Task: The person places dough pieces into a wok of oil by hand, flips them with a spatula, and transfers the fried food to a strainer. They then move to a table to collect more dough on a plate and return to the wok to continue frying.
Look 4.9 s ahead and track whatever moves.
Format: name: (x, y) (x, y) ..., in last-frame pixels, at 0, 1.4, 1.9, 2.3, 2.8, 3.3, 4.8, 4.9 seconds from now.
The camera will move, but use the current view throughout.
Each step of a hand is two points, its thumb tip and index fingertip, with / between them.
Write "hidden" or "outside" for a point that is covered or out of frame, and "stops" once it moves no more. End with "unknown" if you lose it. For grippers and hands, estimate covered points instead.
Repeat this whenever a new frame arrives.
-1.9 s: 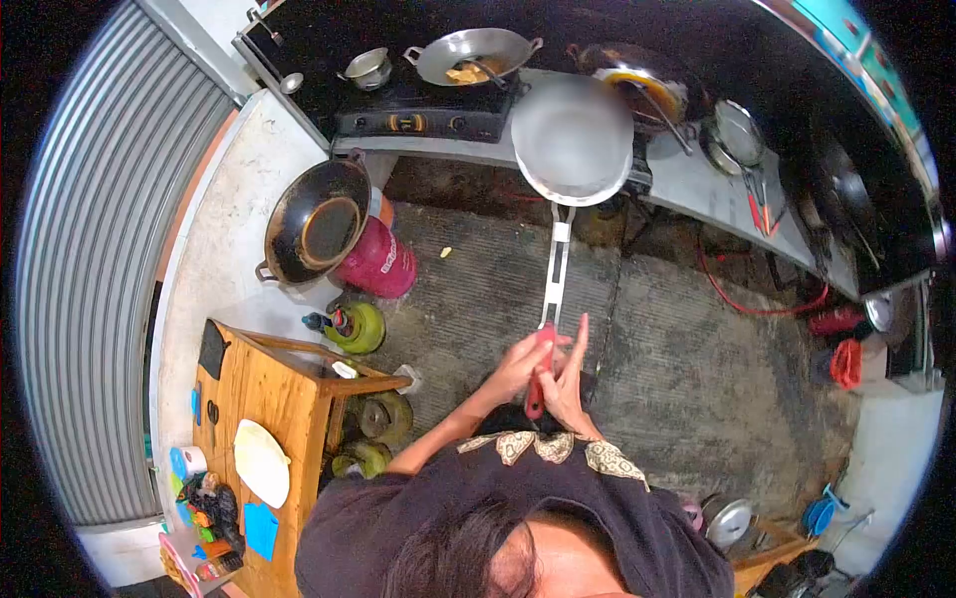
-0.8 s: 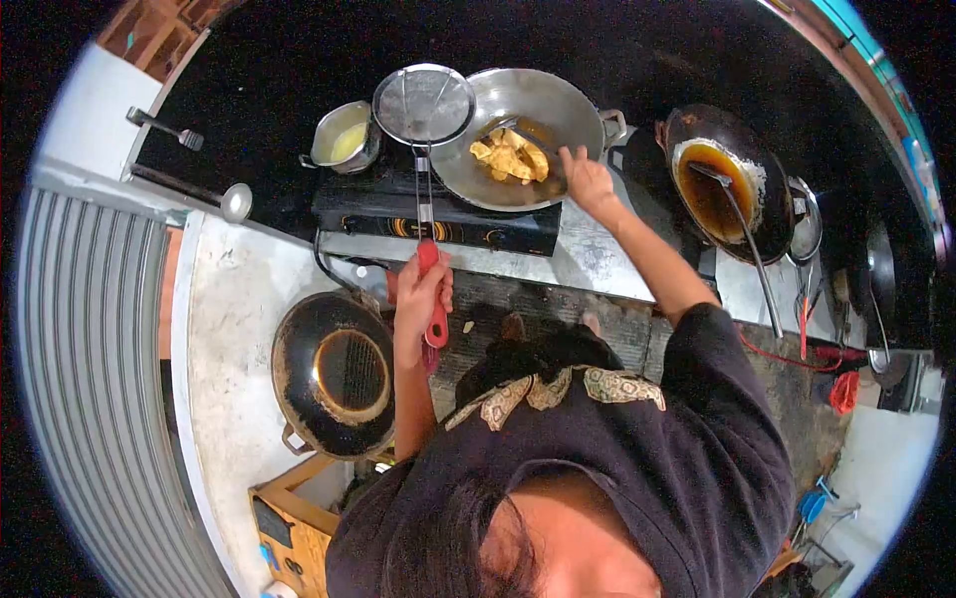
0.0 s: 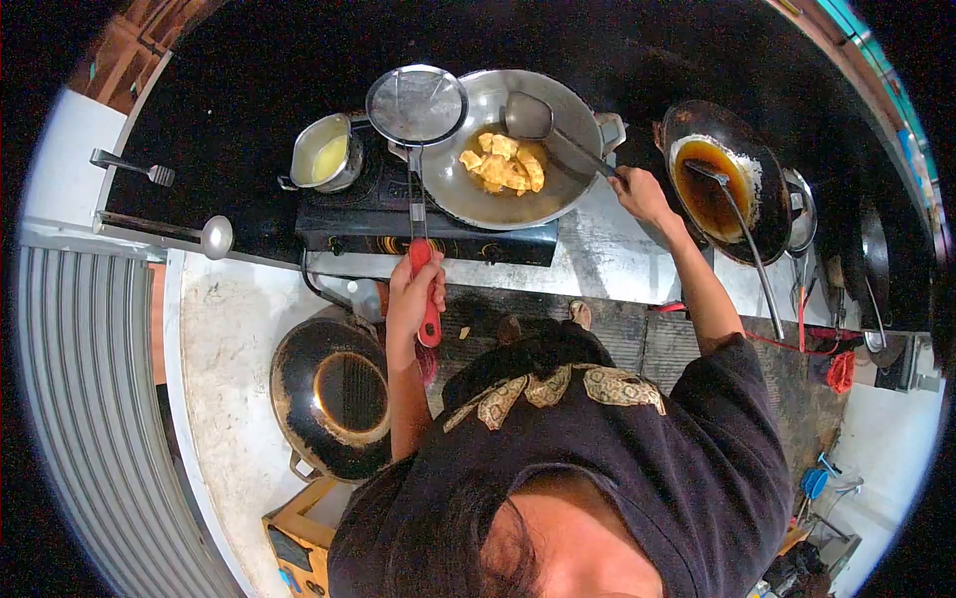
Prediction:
red-handled mesh strainer: (415, 127) (436, 119) (438, 122) (432, 126) (427, 131) (433, 141) (476, 177) (476, 181)
long metal spatula: (571, 142) (550, 157) (598, 138) (570, 172) (547, 164) (577, 154) (550, 174) (543, 167)
small batch of fried dough pieces: (508, 161) (514, 168) (519, 157) (492, 157) (496, 134) (527, 124) (483, 145) (483, 149)
larger batch of fried dough pieces: (491, 169) (495, 171) (497, 163) (474, 178) (477, 167) (526, 191) stops
left hand: (437, 257)/(438, 265) (446, 256)/(449, 251) (434, 247)/(435, 257) (425, 249)/(428, 262) (421, 258)/(424, 266) (430, 257)/(434, 264) (453, 278)/(465, 284) (454, 280)/(466, 284)
right hand: (611, 180)/(618, 181) (599, 189)/(602, 185) (635, 150)/(650, 162) (610, 172)/(625, 183) (571, 178)/(585, 194) (609, 178)/(609, 188) (588, 205)/(595, 207) (587, 206)/(588, 195)

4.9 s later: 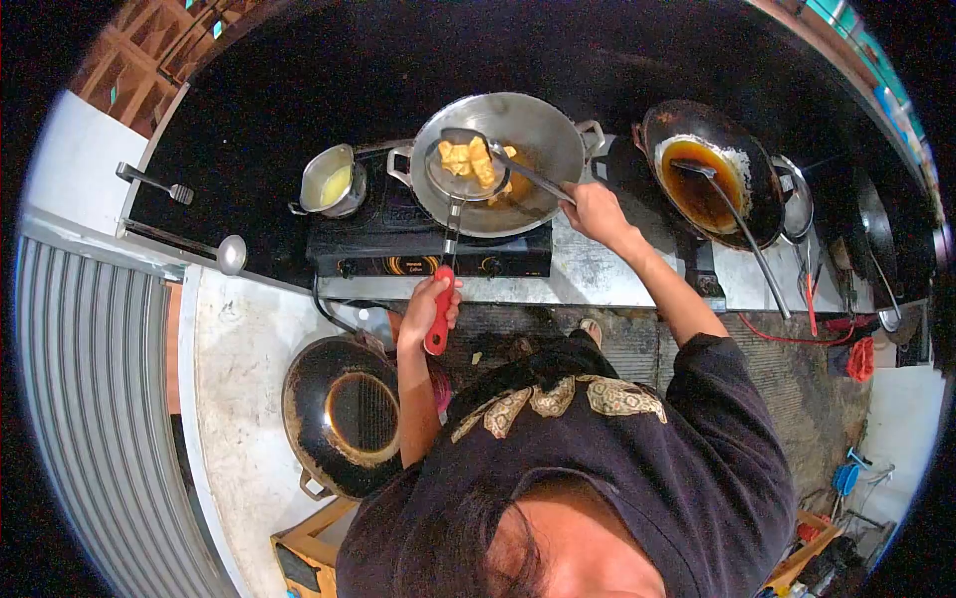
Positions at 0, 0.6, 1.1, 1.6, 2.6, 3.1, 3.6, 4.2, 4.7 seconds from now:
red-handled mesh strainer: (462, 185) (441, 177) (427, 174) (427, 168) (424, 161) stops
long metal spatula: (526, 172) (572, 139) (565, 161) (552, 189) (520, 191) (519, 182) (518, 183) (519, 191) (566, 159)
small batch of fried dough pieces: (468, 158) (440, 156) (433, 154) (437, 146) (428, 141) (434, 141) (436, 137) (426, 136) (428, 141)
larger batch of fried dough pieces: (503, 185) (503, 185) (491, 185) (483, 188) (474, 173) (472, 171) (474, 176) (463, 178) (502, 133)
left hand: (446, 276)/(459, 282) (430, 276)/(444, 279) (418, 272)/(431, 278) (418, 271)/(430, 275) (419, 262)/(430, 267) (425, 263)/(436, 270) (424, 261)/(436, 267) (414, 258)/(428, 266) (423, 253)/(441, 262)
right hand: (567, 201)/(568, 191) (603, 167)/(607, 163) (606, 159)/(613, 166) (589, 187)/(601, 190) (552, 214)/(557, 206) (547, 201)/(552, 193) (545, 206)/(549, 195) (545, 200)/(552, 207) (605, 182)/(606, 187)

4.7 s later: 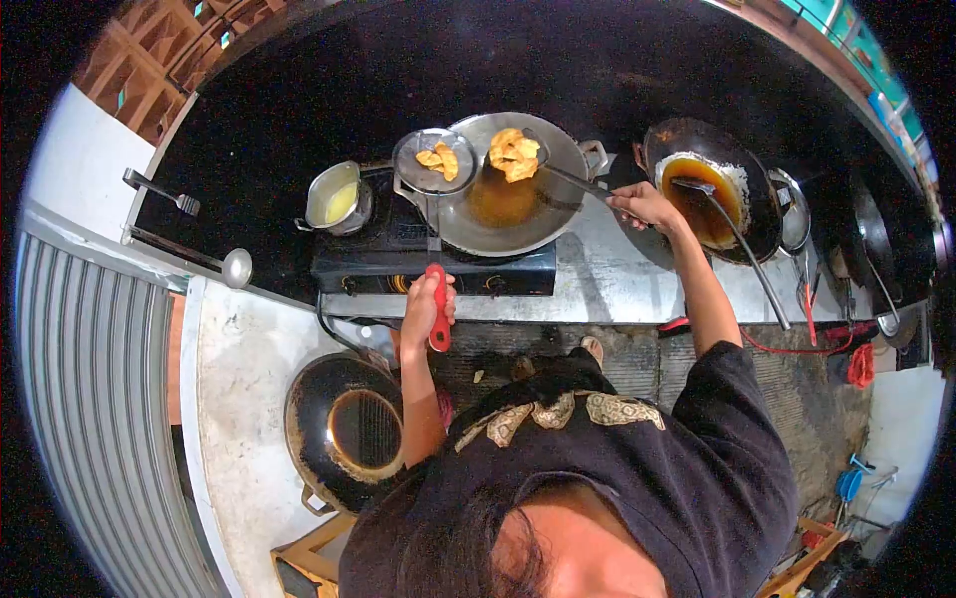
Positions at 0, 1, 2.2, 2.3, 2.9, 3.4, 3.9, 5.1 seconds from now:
red-handled mesh strainer: (435, 179) (461, 160) (674, 161) (704, 159) (725, 176) (721, 169) (747, 161) (914, 242)
long metal spatula: (572, 179) (592, 161) (710, 213) (749, 223) (760, 187) (740, 177) (769, 184) (887, 269)
small batch of fried dough pieces: (438, 160) (448, 145) (662, 146) (693, 145) (713, 166) (709, 156) (737, 147) (912, 233)
larger batch of fried dough pieces: (514, 154) (472, 136) (685, 143) (715, 140) (732, 153) (729, 146) (753, 140) (918, 237)
left hand: (434, 271)/(451, 280) (451, 264)/(466, 271) (605, 260)/(609, 262) (647, 256)/(649, 256) (666, 260)/(670, 258) (660, 250)/(661, 250) (698, 237)/(696, 238) (863, 276)/(859, 284)
right hand: (610, 201)/(610, 206) (635, 214)/(627, 184) (654, 231)/(644, 227) (687, 241)/(674, 235) (717, 200)/(708, 187) (707, 195)/(693, 181) (715, 201)/(706, 189) (887, 303)/(881, 301)

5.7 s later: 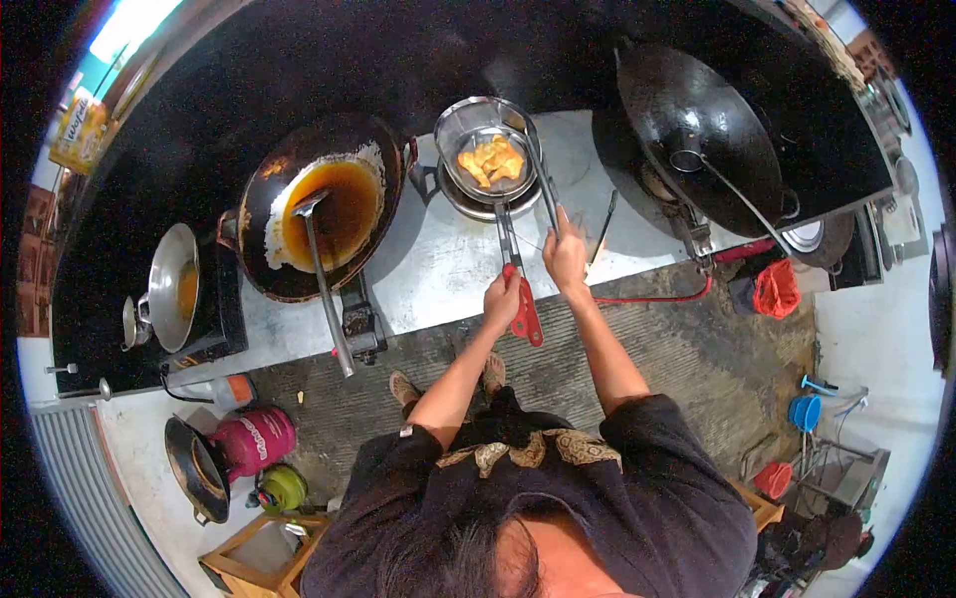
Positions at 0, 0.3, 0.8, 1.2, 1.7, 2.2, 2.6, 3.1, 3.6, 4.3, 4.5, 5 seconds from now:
red-handled mesh strainer: (494, 181) (494, 180) (499, 182) (516, 144) stops
long metal spatula: (544, 182) (500, 172) (491, 189) (474, 199) (431, 225) hidden hidden hidden hidden hidden hidden hidden
small batch of fried dough pieces: (478, 164) (475, 166) (479, 165) (503, 136) (503, 136) (503, 136) (503, 136) (503, 136) (503, 136) (503, 136) (503, 136) hidden
larger batch of fried dough pieces: (502, 158) (499, 160) (508, 158) (528, 131) (528, 131) (528, 131) (528, 131) (528, 131) (528, 131) (528, 131) (528, 131) hidden
white square plate: outside outside outside outside outside outside outside (243, 577) (197, 552) (201, 499) (205, 495) (171, 447)
flat raw dough piece: hidden hidden hidden hidden hidden hidden hidden (222, 588) (171, 537) (180, 471) (182, 489) (130, 420)
floury raw dough piece: hidden hidden hidden hidden hidden hidden hidden hidden (202, 573) (202, 519) (213, 513) (182, 465)
left hand: (517, 272)/(518, 281) (531, 292)/(518, 286) (542, 316)/(520, 290) (474, 283)/(461, 258) (335, 402)/(352, 375) outside outside outside (203, 587)/(199, 581) (190, 519)/(186, 505) (198, 509)/(194, 496) (170, 464)/(169, 451)
right hand: (555, 232)/(562, 206) (523, 237)/(524, 205) (504, 247)/(519, 215) (493, 233)/(480, 228) (327, 431)/(306, 412) (350, 433)/(353, 426) (257, 491)/(261, 486) (192, 540)/(192, 535) (151, 535)/(151, 528) (169, 474)/(170, 470) (175, 489)/(174, 487) (122, 414)/(120, 409)

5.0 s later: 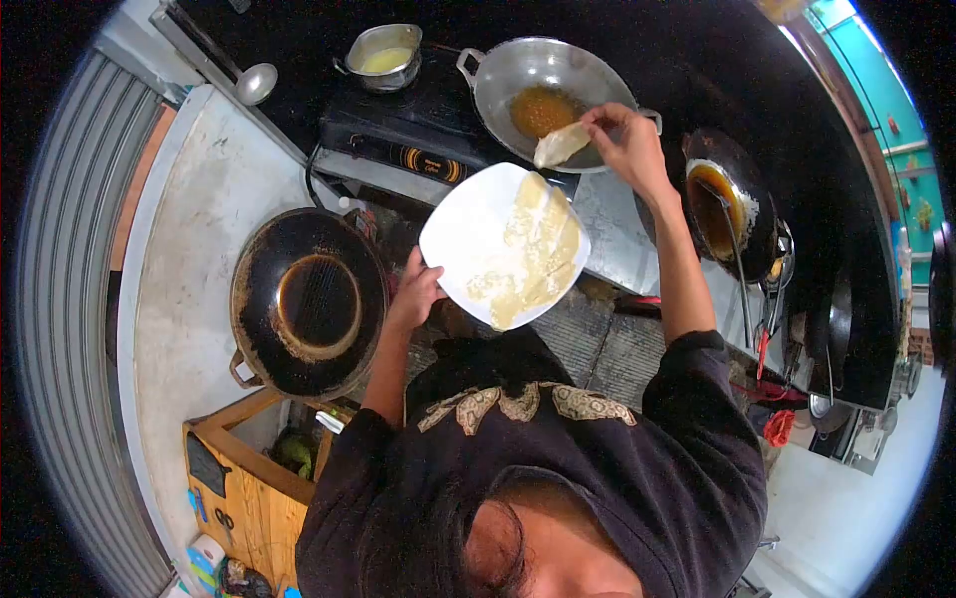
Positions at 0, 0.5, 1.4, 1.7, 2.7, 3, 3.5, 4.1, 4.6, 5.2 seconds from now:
white square plate: (505, 245) (430, 172) (568, 128) (565, 129) (559, 133) (546, 115) (545, 114) (551, 113) (538, 129) (525, 130)
flat raw dough piece: (562, 145) (542, 101) (578, 64) stops
flat raw dough piece: (532, 191) (418, 133) (569, 99) (576, 98) (583, 83) stops
oval raw dough piece: (554, 214) (444, 138) (587, 131) hidden hidden (556, 100) (552, 100) (554, 104) (569, 116) (564, 116)
floury raw dough piece: (488, 287) (430, 213) (560, 149) (563, 148) (560, 155) (554, 141) (555, 138) (561, 138) (554, 139) (582, 78)
thin raw dough piece: hidden hidden hidden hidden hidden (540, 108) (539, 109) (543, 110) (526, 125) (509, 125)
left hand: (442, 265)/(436, 240) (380, 241)/(363, 225) (504, 160)/(489, 144) (508, 162)/(494, 147) (504, 163)/(484, 150) (504, 159)/(482, 146) (508, 160)/(482, 148) (514, 161)/(493, 150) (498, 182)/(468, 171) (487, 188)/(459, 176)
right hand: (592, 129)/(591, 120) (556, 91)/(558, 90) (581, 89)/(582, 90) (583, 97)/(584, 90) (565, 125)/(550, 111) (557, 139)/(551, 124) (553, 146)/(551, 134) (554, 148)/(550, 139) (545, 160)/(546, 150) (573, 108)/(566, 94)

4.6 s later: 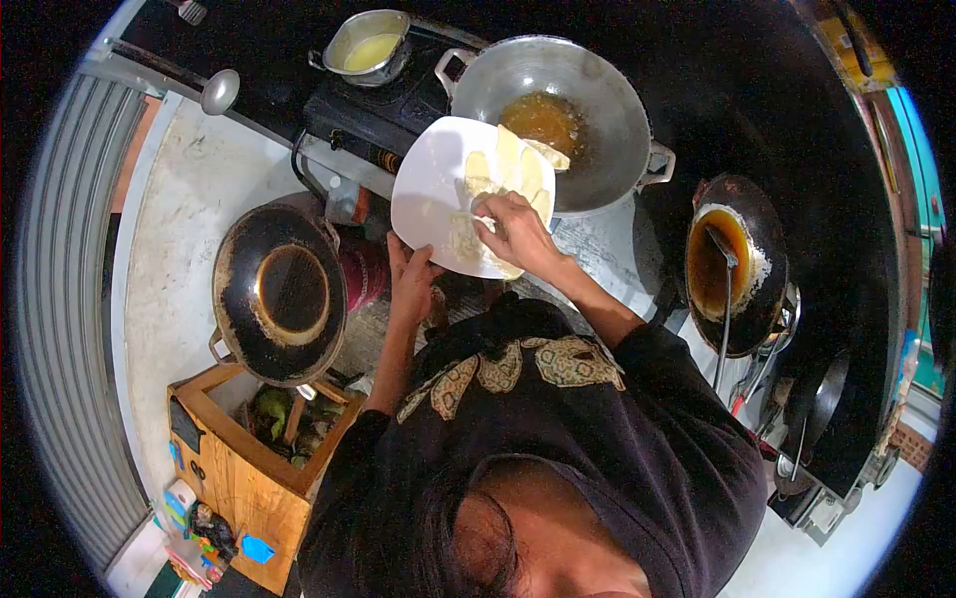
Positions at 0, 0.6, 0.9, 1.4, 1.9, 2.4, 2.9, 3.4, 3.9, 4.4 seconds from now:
white square plate: (472, 197) (456, 197) (415, 206) (417, 214) (481, 199) (499, 209) (486, 187) (515, 211) (490, 199) (492, 203)
floury raw dough piece: (475, 227) (480, 189) (560, 97) (541, 108) (541, 108) (541, 108) hidden hidden hidden hidden
thin raw dough piece: (478, 172) (457, 171) (410, 181) (415, 188) (496, 163) (508, 171) (508, 186) hidden hidden hidden
left hand: (427, 246)/(404, 222) (414, 252)/(393, 228) (378, 275)/(357, 250) (375, 279)/(352, 251) (427, 241)/(408, 210) (440, 248)/(426, 217) (433, 236)/(416, 203) (441, 245)/(429, 208) stops
right hand: (483, 227)/(486, 216) (509, 186)/(501, 167) (572, 101)/(571, 93) (542, 84)/(542, 72) (508, 157)/(506, 142) (518, 156)/(507, 146) (543, 170)/(535, 162) (536, 113)/(525, 97) (550, 200)/(538, 183) (544, 198)/(539, 189)

